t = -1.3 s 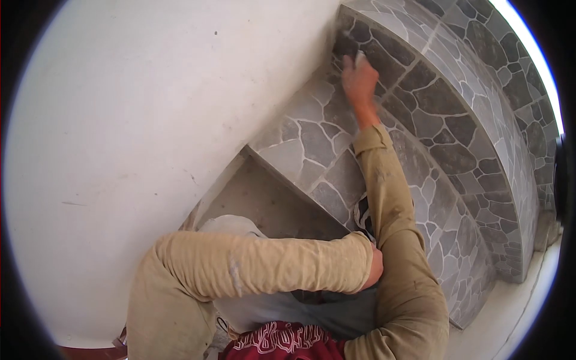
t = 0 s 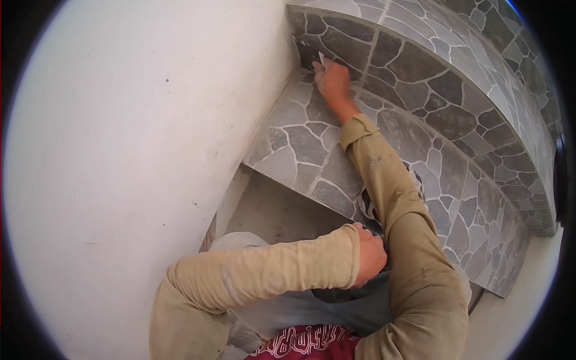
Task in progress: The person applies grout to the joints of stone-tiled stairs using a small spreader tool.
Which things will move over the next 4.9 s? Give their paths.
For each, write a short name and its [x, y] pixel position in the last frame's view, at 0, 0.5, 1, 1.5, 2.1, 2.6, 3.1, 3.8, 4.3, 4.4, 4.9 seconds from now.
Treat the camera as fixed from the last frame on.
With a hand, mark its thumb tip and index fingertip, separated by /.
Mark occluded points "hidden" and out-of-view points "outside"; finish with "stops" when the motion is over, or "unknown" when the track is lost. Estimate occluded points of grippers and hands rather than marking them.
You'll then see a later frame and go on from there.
small dark grout spreader with a pale grip: [311, 54] [316, 51] [316, 49] [310, 57] [312, 50] [289, 69] [292, 54] [307, 58] [298, 57] [295, 62] [297, 57]
left hand: [356, 272]/[358, 263] [353, 276]/[356, 265] [355, 276]/[359, 265] [357, 280]/[359, 268] [352, 284]/[358, 270] [354, 287]/[359, 277] [344, 272]/[339, 262] [376, 275]/[377, 269] [389, 294]/[385, 287] [383, 296]/[377, 288] [368, 305]/[371, 288]
right hand: [314, 61]/[322, 67] [319, 60]/[323, 59] [319, 60]/[324, 62] [314, 67]/[321, 69] [316, 63]/[322, 65] [291, 81]/[294, 77] [293, 81]/[299, 66] [294, 79]/[300, 72] [292, 72]/[300, 76] [287, 76]/[297, 79] [292, 72]/[300, 75]

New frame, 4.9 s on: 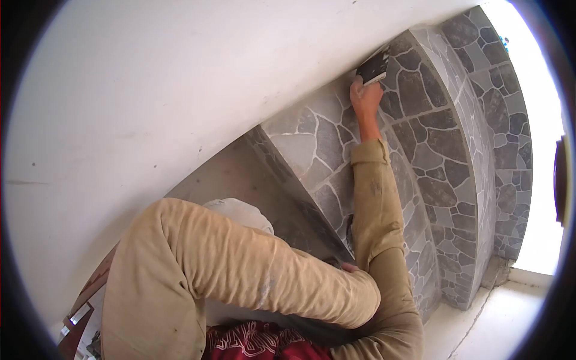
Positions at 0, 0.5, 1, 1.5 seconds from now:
left hand: [335, 314]/[334, 299] [333, 326]/[330, 310] [317, 324]/[312, 310] [320, 323]/[316, 309]

